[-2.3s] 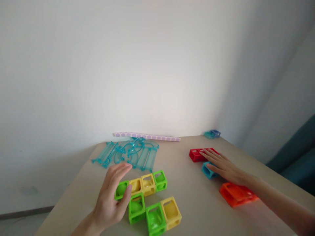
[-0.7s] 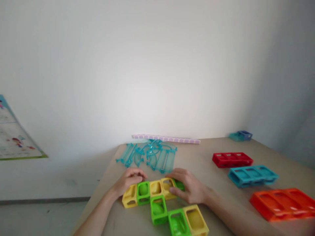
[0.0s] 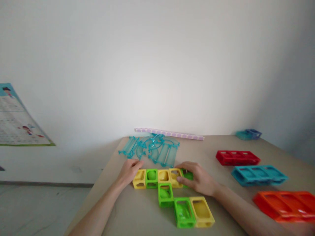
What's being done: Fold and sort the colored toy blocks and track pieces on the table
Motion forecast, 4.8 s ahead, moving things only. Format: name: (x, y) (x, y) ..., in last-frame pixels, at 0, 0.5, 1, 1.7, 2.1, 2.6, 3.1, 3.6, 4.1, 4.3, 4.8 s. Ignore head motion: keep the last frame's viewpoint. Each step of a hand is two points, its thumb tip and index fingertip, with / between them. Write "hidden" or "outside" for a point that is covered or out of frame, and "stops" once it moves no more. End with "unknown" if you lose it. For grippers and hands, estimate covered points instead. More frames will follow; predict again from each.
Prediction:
yellow cube block: (139, 178) (140, 181) (139, 178) (141, 178) (141, 179) (140, 183) (139, 184) (136, 187) (126, 182) (128, 181) (130, 170)
left hand: (144, 161)/(137, 171) (145, 163)/(137, 174) (145, 164)/(137, 175) (149, 180)/(153, 171) (150, 180)/(151, 175) (148, 189)/(149, 170) (147, 185)/(146, 175) (146, 186)/(144, 176) (125, 167)/(128, 166) (128, 170)/(128, 165) (130, 157)/(136, 156)
right hand: (177, 179)/(175, 171) (180, 187)/(175, 172) (180, 185)/(174, 171) (179, 185)/(174, 171) (179, 184)/(174, 171) (180, 183)/(175, 171) (182, 183)/(178, 171) (182, 184)/(177, 172) (181, 183)/(177, 171) stops

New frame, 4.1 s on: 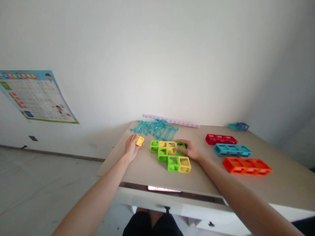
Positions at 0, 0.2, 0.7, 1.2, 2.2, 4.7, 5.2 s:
yellow cube block: (140, 141) (140, 141) (141, 136) (144, 137) (164, 165) (161, 157) (161, 157)
left hand: (139, 134)/(140, 135) (140, 136)/(140, 135) (141, 130)/(146, 130) (142, 131)/(151, 135) (166, 161)/(174, 159) (162, 151)/(167, 156) (162, 151)/(167, 156)

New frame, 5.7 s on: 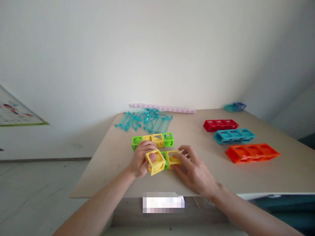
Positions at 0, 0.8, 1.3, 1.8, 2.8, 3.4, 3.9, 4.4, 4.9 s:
yellow cube block: (156, 162) (156, 162) (155, 162) (147, 143) (151, 132) (153, 135) (146, 129) (145, 128) (144, 132)
yellow cube block: (174, 159) (174, 159) (174, 160) (165, 138) (171, 133) (169, 139) (158, 128) (157, 125) (153, 130)
yellow cube block: (158, 140) (158, 140) (158, 140) (158, 140) (158, 140) (158, 140) (158, 139) (162, 132) (162, 133)
green cube block: (168, 139) (168, 139) (168, 139) (168, 139) (168, 139) (168, 140) (168, 141) (172, 136) (174, 135)
white desk drawer: (170, 223) (167, 220) (165, 201) hidden hidden hidden hidden hidden hidden
left hand: (156, 155)/(162, 157) (156, 156)/(163, 159) (156, 154)/(163, 158) (144, 136)/(155, 136) (151, 130)/(150, 128) (161, 142)/(160, 124) (153, 127)/(150, 121) (151, 126)/(150, 120) (156, 135)/(148, 124)
right hand: (178, 166)/(173, 158) (173, 224)/(166, 194) (171, 168)/(169, 153) (170, 138)/(170, 126) (170, 137)/(172, 120) (165, 141)/(167, 123) (162, 145)/(157, 134) (166, 132)/(164, 126) (166, 136)/(166, 127)

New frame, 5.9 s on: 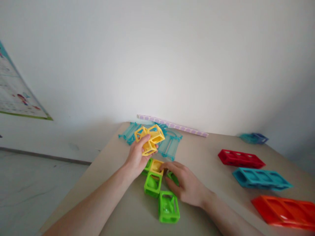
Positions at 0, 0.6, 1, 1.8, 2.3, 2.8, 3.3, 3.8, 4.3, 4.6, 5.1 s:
yellow cube block: (149, 148) (150, 149) (150, 149) (150, 150) (150, 151) (148, 151) (139, 185) (138, 190) (139, 138) (138, 138) (143, 146)
yellow cube block: (141, 135) (141, 136) (140, 138) (141, 137) (143, 138) (140, 137) (157, 165) (158, 177) (140, 149) (143, 144) (151, 143)
yellow cube block: (157, 134) (156, 135) (155, 134) (156, 135) (158, 138) (155, 136) (159, 197) (157, 211) (137, 164) (154, 144) (161, 148)
yellow cube block: (157, 167) (158, 171) (157, 173) (160, 169) (162, 171) (162, 169) (165, 170) (167, 171) (170, 172) (170, 174) (173, 166)
green cube block: (148, 165) (148, 165) (148, 165) (148, 165) (148, 165) (148, 165) (148, 165) (148, 165) (158, 161) (155, 169) (158, 171)
green cube block: (173, 178) (172, 181) (173, 184) (177, 182) (178, 181) (178, 179) (178, 180) (179, 183) (183, 185) (184, 188) (183, 182)
left hand: (152, 136)/(151, 136) (152, 136)/(150, 135) (152, 136)/(146, 135) (152, 138)/(146, 136) (154, 138)/(145, 136) (152, 138)/(145, 135) (148, 184)/(164, 170) (148, 203)/(166, 187) (129, 151)/(152, 141) (139, 140)/(150, 135) (152, 146)/(156, 142)
right hand: (168, 179)/(159, 172) (165, 182)/(162, 178) (165, 184)/(162, 182) (166, 181)/(165, 178) (170, 182)/(168, 180) (169, 181)/(166, 177) (170, 181)/(167, 179) (170, 180)/(169, 178) (176, 171)/(173, 172) (176, 175)/(173, 174) (179, 164)/(176, 166)

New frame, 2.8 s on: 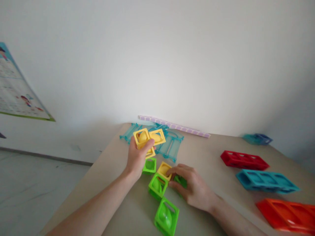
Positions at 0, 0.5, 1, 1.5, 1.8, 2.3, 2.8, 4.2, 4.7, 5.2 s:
yellow cube block: (150, 152) (141, 187) (140, 193) (141, 139) (139, 139) (145, 147) (149, 161) (159, 161) (160, 162) (158, 158)
yellow cube block: (142, 138) (159, 167) (160, 179) (142, 150) (144, 145) (152, 144) (155, 146) (156, 145) (158, 146) (154, 142)
yellow cube block: (157, 137) (161, 200) (159, 214) (139, 165) (155, 145) (162, 149) (166, 157) (171, 146) (173, 147) (168, 141)
yellow cube block: (164, 171) (167, 172) (169, 173) (172, 174) (173, 176) (175, 167) (180, 160) (173, 162) (174, 164) (173, 156)
green cube block: (150, 166) (150, 166) (150, 166) (160, 163) (157, 170) (160, 172) (165, 179) stops
green cube block: (181, 181) (180, 182) (182, 185) (186, 188) (187, 190) (186, 184) (188, 179) (182, 190) (182, 187) (180, 190)
left hand: (154, 139)/(147, 136) (150, 186)/(166, 172) (150, 206)/(168, 189) (131, 153)/(153, 142) (140, 141)/(152, 136) (154, 147)/(157, 143) (159, 154)/(162, 149) (168, 151)/(167, 148) (172, 158)/(170, 150) (167, 150)/(164, 143)
right hand: (171, 182)/(168, 178) (173, 183)/(169, 181) (172, 181)/(171, 179) (178, 173)/(175, 174) (178, 177)/(175, 176) (181, 166)/(178, 168) (185, 159)/(181, 163) (179, 160)/(175, 174) (180, 158)/(176, 172) (172, 174)/(167, 158)

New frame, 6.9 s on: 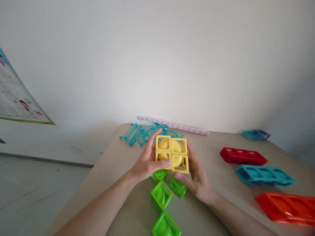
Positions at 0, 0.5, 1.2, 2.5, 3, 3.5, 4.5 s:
yellow cube block: (163, 161) (166, 165) (164, 169) (165, 160) (165, 163) (164, 167) (159, 168)
yellow cube block: (163, 144) (167, 148) (162, 151) (170, 145) (167, 146) (164, 149) (158, 149)
yellow cube block: (179, 146) (183, 150) (179, 149) (186, 152) (183, 149) (181, 150) (176, 151)
yellow cube block: (180, 163) (183, 167) (183, 168) (180, 168) (181, 166) (181, 168) (176, 170)
left hand: (171, 162)/(161, 131) (173, 166)/(167, 136) (170, 159)/(166, 143) (167, 153)/(164, 141) (169, 156)/(165, 144) (172, 160)/(167, 145) (170, 162)/(162, 140)
right hand: (177, 172)/(186, 142) (176, 177)/(189, 143) (178, 178)/(186, 148) (189, 159)/(190, 142) (187, 158)/(179, 150) (186, 161)/(177, 151) (180, 168)/(177, 166)

